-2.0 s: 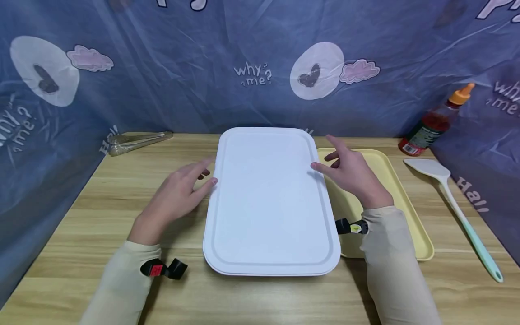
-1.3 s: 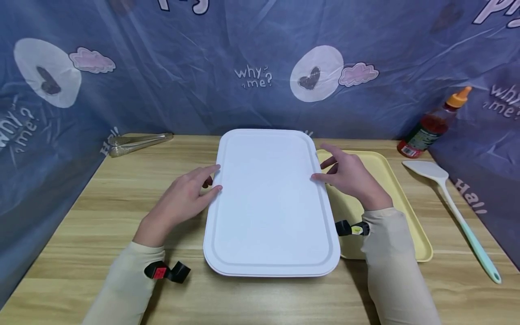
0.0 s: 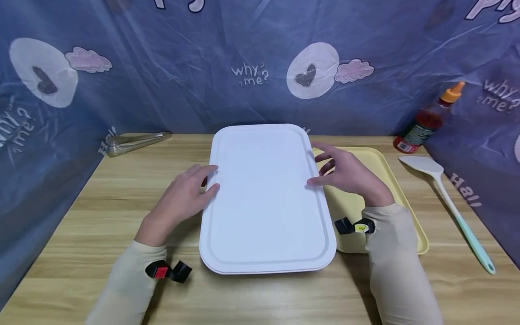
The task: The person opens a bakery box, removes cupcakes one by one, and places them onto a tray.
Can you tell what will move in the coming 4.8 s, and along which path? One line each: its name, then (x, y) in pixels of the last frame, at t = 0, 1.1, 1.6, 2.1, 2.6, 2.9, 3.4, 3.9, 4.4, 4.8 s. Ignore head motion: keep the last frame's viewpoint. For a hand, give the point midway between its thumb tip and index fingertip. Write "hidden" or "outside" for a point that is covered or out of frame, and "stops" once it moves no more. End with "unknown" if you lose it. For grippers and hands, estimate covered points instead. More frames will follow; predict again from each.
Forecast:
white rectangular box lid: (265, 191) (214, 196) (176, 204) (144, 211) (134, 212) (133, 209) (136, 210) (142, 214) (148, 216) (151, 215)
left hand: (220, 177) (164, 180) (126, 191) (93, 198) (84, 199) (83, 200) (91, 201) (106, 205) (108, 202) (116, 197)
right hand: (315, 162) (272, 169) (234, 176) (200, 181) (183, 185) (172, 193) (168, 199) (171, 202) (171, 205) (165, 197)

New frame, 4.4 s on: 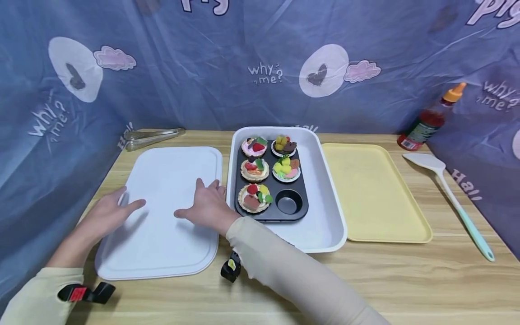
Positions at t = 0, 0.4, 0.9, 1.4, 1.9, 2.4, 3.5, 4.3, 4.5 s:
left hand: (131, 192) (139, 187) (192, 180) (237, 193) stops
right hand: (190, 194) (187, 187) (221, 144) (251, 132) (252, 140) stops

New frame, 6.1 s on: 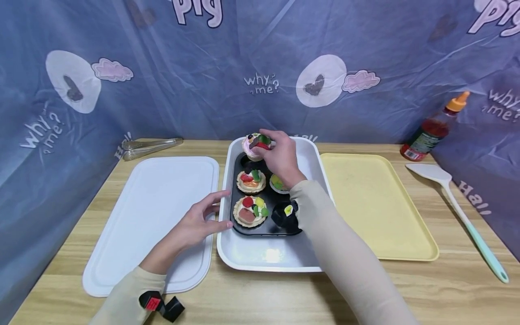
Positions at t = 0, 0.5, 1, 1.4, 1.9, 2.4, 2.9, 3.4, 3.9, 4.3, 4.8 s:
pink frosted strawberry cupcake: (257, 145) (274, 145) (286, 144) (294, 145) (317, 140) (340, 145) (339, 154) stops
right hand: (261, 139) (281, 137) (295, 135) (303, 135) (326, 132) (351, 136) (349, 147) stops

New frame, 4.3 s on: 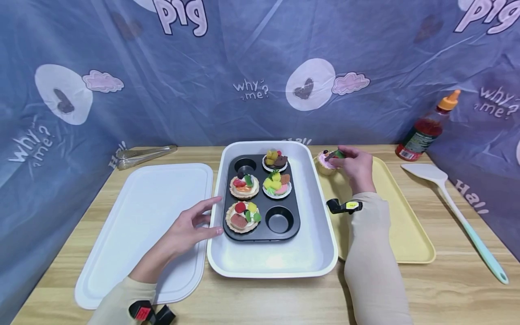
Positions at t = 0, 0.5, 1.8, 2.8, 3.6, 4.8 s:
right hand: (342, 154) (344, 152) (298, 137) (274, 153) (272, 156) (272, 159)

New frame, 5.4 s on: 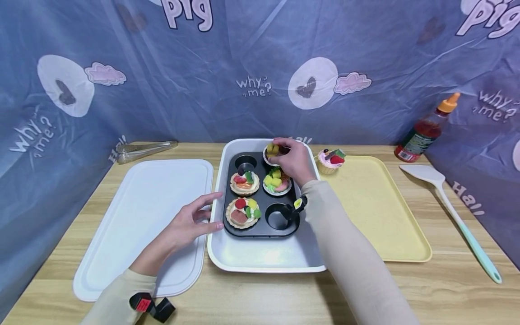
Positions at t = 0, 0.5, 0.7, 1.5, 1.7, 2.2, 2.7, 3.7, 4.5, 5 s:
chocolate cupcake with yellow fruit: (276, 153) (279, 147) (282, 145) (306, 141) (313, 138) (345, 134) (368, 139) (369, 157) (370, 162) (369, 162)
right hand: (274, 151) (278, 144) (281, 141) (308, 134) (317, 131) (351, 124) (376, 129) (376, 149) stops

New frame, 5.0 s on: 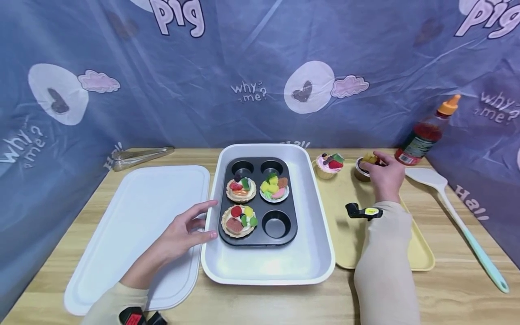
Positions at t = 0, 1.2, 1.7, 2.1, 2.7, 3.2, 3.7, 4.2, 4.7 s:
right hand: (376, 157) (336, 123) (264, 136) (239, 160) (233, 179) (235, 183) (236, 187) (235, 190) (234, 191)

